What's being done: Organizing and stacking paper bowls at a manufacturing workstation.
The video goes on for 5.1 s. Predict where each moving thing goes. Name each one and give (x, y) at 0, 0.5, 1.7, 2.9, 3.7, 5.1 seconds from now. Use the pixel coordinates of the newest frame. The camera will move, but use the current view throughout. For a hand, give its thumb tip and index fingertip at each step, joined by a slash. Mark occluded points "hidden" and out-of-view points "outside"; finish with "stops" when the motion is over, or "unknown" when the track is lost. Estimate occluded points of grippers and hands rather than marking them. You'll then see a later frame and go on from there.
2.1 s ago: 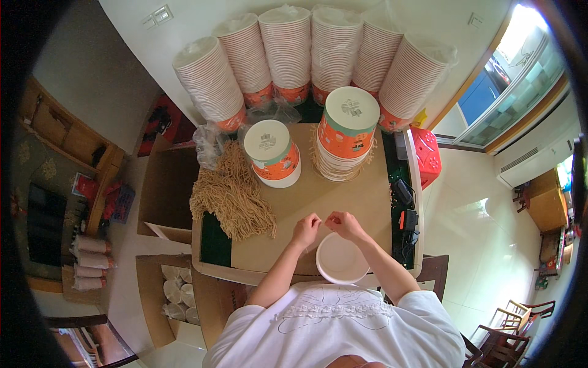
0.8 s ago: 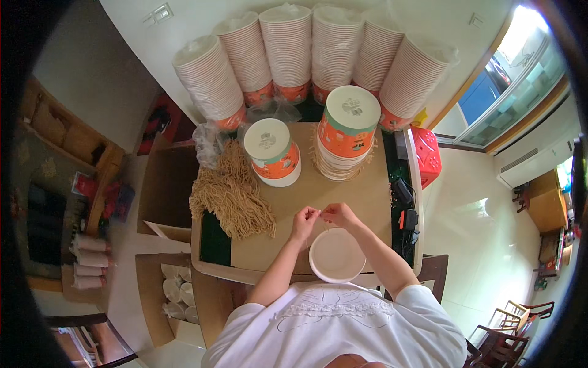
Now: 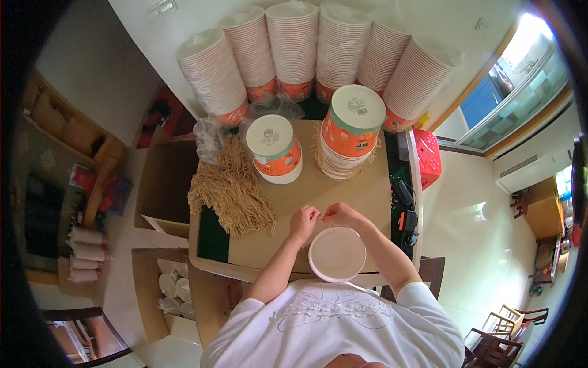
paper bowl with white interior: (337, 254) (337, 255) (336, 256) (337, 257) (325, 217) (340, 243)
tan twine handle string: (321, 216) (318, 217) (325, 222) (327, 222) (351, 235) (324, 226)
left hand: (319, 213)/(316, 214) (312, 208)/(310, 211) (325, 220)/(325, 219) (327, 218)/(326, 217) (304, 231)/(295, 214) (304, 228)/(303, 222)
right hand: (325, 220)/(326, 220) (328, 226)/(328, 227) (329, 229)/(334, 231) (331, 227)/(333, 230) (359, 226)/(357, 230) (326, 225)/(327, 226)

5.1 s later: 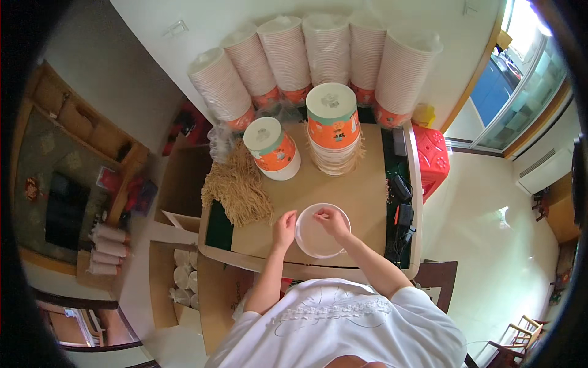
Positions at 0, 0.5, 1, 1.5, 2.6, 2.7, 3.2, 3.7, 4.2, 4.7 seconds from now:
left hand: (295, 219)/(295, 213) (307, 226)/(309, 218) (302, 227)/(307, 218) (300, 226)/(306, 219) (305, 223)/(306, 220) (305, 222)/(306, 220) (304, 222)/(308, 215) (300, 223)/(301, 216) (303, 221)/(303, 221) (310, 223)/(313, 216)

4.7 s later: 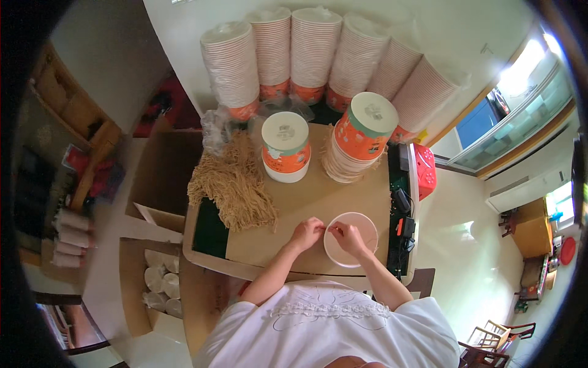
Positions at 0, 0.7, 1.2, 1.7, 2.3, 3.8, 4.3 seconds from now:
paper bowl with white interior: (350, 239) (350, 239) (350, 239) (350, 239) (350, 239) (350, 239) (337, 253)
left hand: (321, 231)/(325, 223) (318, 227)/(324, 220) (330, 236)/(334, 232) (324, 233)/(326, 238) (319, 227)/(322, 222) (316, 222)/(319, 223) (331, 218)/(329, 216)
right hand: (335, 230)/(333, 228) (348, 235)/(346, 233) (350, 229)/(345, 228) (328, 239)/(329, 230) (335, 232)/(336, 231) (326, 222)/(326, 217) (335, 219)/(336, 218)

